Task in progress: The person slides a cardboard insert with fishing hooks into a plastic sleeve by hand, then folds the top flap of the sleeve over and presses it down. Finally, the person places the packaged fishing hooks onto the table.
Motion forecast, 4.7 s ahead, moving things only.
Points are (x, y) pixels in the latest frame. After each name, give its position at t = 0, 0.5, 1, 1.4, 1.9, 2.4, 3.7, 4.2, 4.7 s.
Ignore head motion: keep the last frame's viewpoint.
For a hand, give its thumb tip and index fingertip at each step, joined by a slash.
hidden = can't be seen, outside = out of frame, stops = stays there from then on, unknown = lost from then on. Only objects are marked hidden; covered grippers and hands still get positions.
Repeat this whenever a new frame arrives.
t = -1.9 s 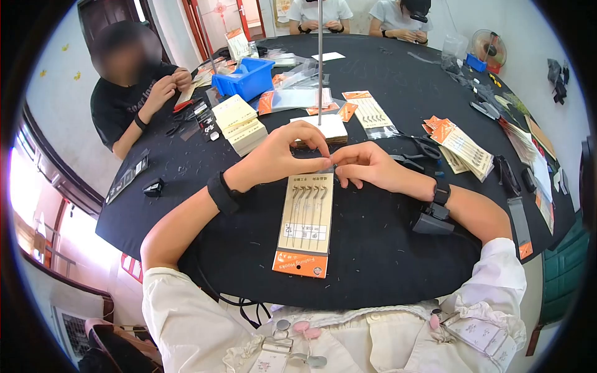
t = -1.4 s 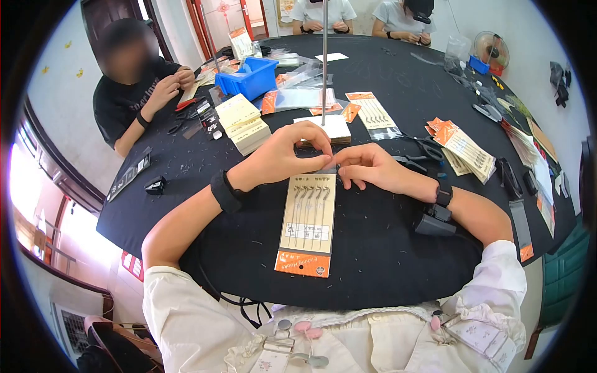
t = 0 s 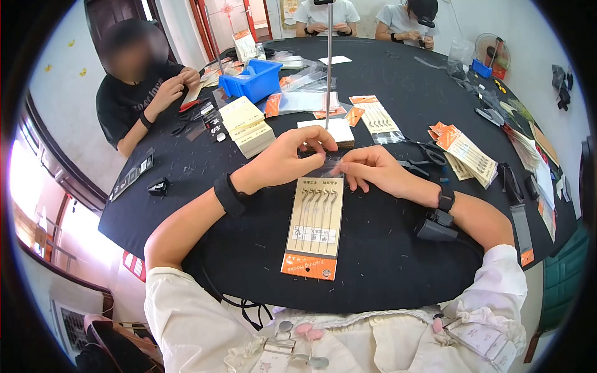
fishing hook card in clear sleeve with orange header: (315, 223) (315, 226) (315, 232) (319, 228) (321, 216) (326, 214) (328, 212) (318, 207) (317, 200)
left hand: (324, 158)/(331, 154) (333, 167)/(332, 166) (333, 166)/(330, 171) (333, 168)/(334, 168) (313, 156)/(327, 149) (310, 153)/(327, 147) (317, 153)/(324, 144) (312, 143)/(320, 139) (304, 138)/(317, 129)
right hand: (343, 166)/(333, 176) (344, 166)/(335, 176) (342, 171)/(337, 179) (346, 161)/(342, 176) (350, 157)/(343, 164) (353, 160)/(346, 162) (358, 155)/(347, 159) (353, 158)/(342, 156) (351, 156)/(343, 157)

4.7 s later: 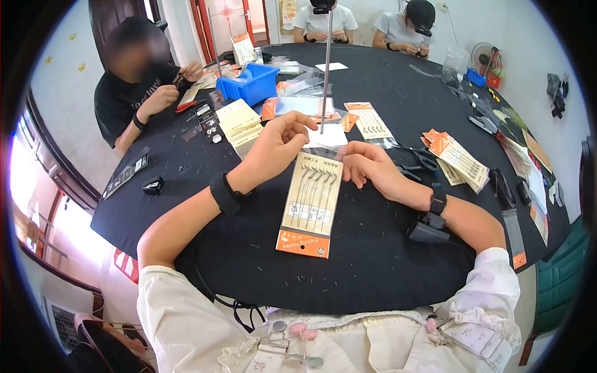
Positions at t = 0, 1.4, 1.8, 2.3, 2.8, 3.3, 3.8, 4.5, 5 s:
fishing hook card in clear sleeve with orange header: (312, 201) (297, 216) (298, 217) (299, 216) (300, 217) (300, 216) (302, 219) (326, 218) (332, 215)
left hand: (300, 140)/(313, 132) (328, 170)/(326, 161) (323, 162)/(321, 157) (322, 162)/(324, 161) (321, 161)/(330, 157) (323, 163)/(325, 157) (326, 167)/(323, 166) (325, 163)/(323, 166) (322, 157)/(329, 153)
right hand: (346, 159)/(337, 160) (337, 170)/(328, 176) (337, 171)/(327, 177) (337, 169)/(326, 175) (337, 169)/(329, 177) (337, 169)/(328, 175) (337, 168)/(330, 174) (345, 159)/(338, 167) (346, 153)/(344, 167)

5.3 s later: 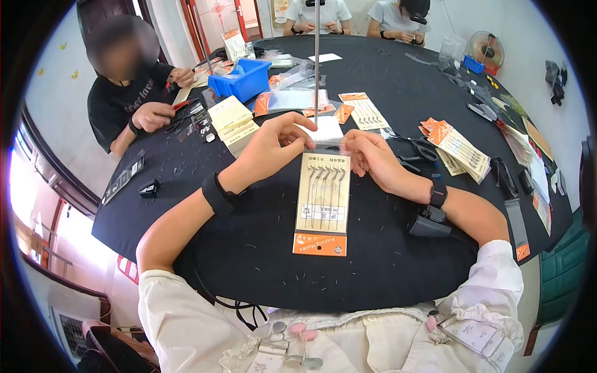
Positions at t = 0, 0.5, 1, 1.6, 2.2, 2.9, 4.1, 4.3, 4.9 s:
fishing hook card in clear sleeve with orange header: (323, 200) (322, 201) (321, 202) (303, 198) (301, 195) (293, 204) (311, 213) stops
left hand: (303, 141)/(313, 131) (304, 140)/(313, 132) (304, 142)/(310, 137) (293, 132)/(304, 125) (293, 129)/(301, 126) (321, 159)/(327, 151) (323, 163)/(322, 153) stops
right hand: (350, 140)/(343, 153) (352, 134)/(343, 148) (347, 140)/(340, 151) (345, 151)/(332, 150) (342, 151)/(330, 150) (337, 157)/(326, 154) (335, 165)/(324, 160) (335, 165)/(324, 161) (332, 169)/(322, 162)

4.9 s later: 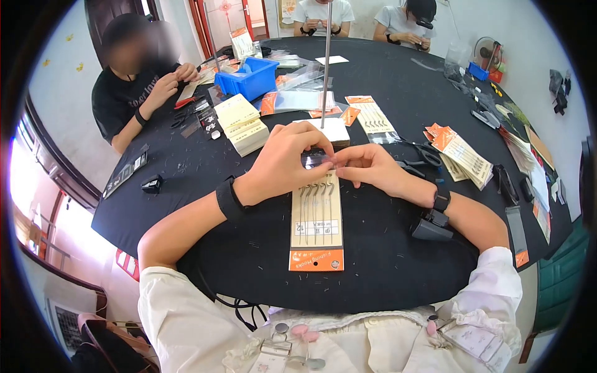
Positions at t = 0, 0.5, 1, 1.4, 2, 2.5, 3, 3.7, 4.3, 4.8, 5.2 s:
fishing hook card in clear sleeve with orange header: (316, 214) (315, 219) (315, 219) (316, 220) (315, 222) (314, 222) (312, 227) (313, 228) (313, 229) (313, 227) (315, 220)
left hand: (327, 165)/(326, 155) (321, 156)/(321, 150) (329, 170)/(324, 159) (331, 172)/(325, 159) (327, 166)/(322, 158) (327, 163)/(321, 159) (319, 171)/(315, 167) (323, 172)/(318, 168) (322, 173)/(317, 169) (322, 168)/(317, 164) (325, 158)/(320, 153)
right hand: (339, 170)/(328, 163) (340, 165)/(326, 164) (339, 164)/(328, 165) (339, 164)/(329, 167) (338, 169)/(328, 169) (343, 160)/(332, 163) (503, 173)/(501, 154) (504, 371)/(507, 347) (497, 365)/(506, 353) (405, 162)/(396, 140) (342, 158)/(336, 160)

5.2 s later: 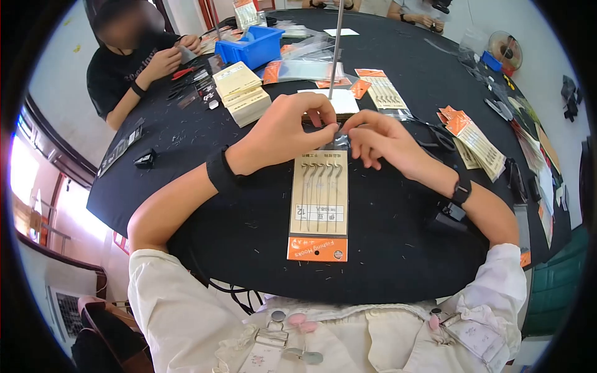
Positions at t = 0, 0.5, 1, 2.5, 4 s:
fishing hook card in clear sleeve with orange header: (319, 200) (321, 204) (320, 203) (320, 211) (340, 174)
left hand: (334, 131)/(328, 125) (337, 133)/(333, 128) (335, 134)/(332, 134) (336, 145)/(333, 147) (319, 106)/(313, 113)
right hand: (353, 132)/(345, 134) (348, 145)/(342, 154) (349, 144)/(343, 153) (352, 142)/(348, 155) (370, 111)/(366, 122)

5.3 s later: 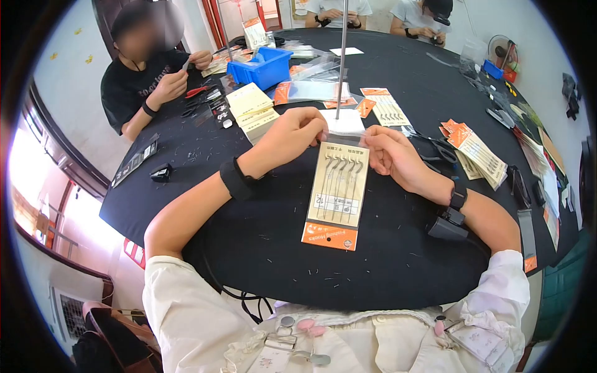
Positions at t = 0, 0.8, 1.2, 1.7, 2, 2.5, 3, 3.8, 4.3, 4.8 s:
fishing hook card in clear sleeve with orange header: (338, 192) (327, 204) (330, 203) (328, 214) (325, 220) (326, 224) (328, 223) (328, 213) (333, 213) (336, 222)
left hand: (325, 123)/(326, 133) (341, 138)/(335, 147) (338, 140)/(336, 134) (345, 159)/(346, 150) (340, 160)/(340, 155) (349, 164)/(347, 155) (343, 153)/(343, 148) (336, 148)/(337, 153) (342, 153)/(336, 156) (345, 156)/(342, 159)
right hand: (370, 134)/(365, 146) (359, 155)/(352, 160) (357, 157)/(351, 163) (355, 171)/(347, 173) (354, 177)/(347, 179) (355, 178)/(348, 179) (353, 177)/(348, 178) (355, 168)/(348, 172) (354, 162)/(349, 172) (356, 158)/(353, 171)

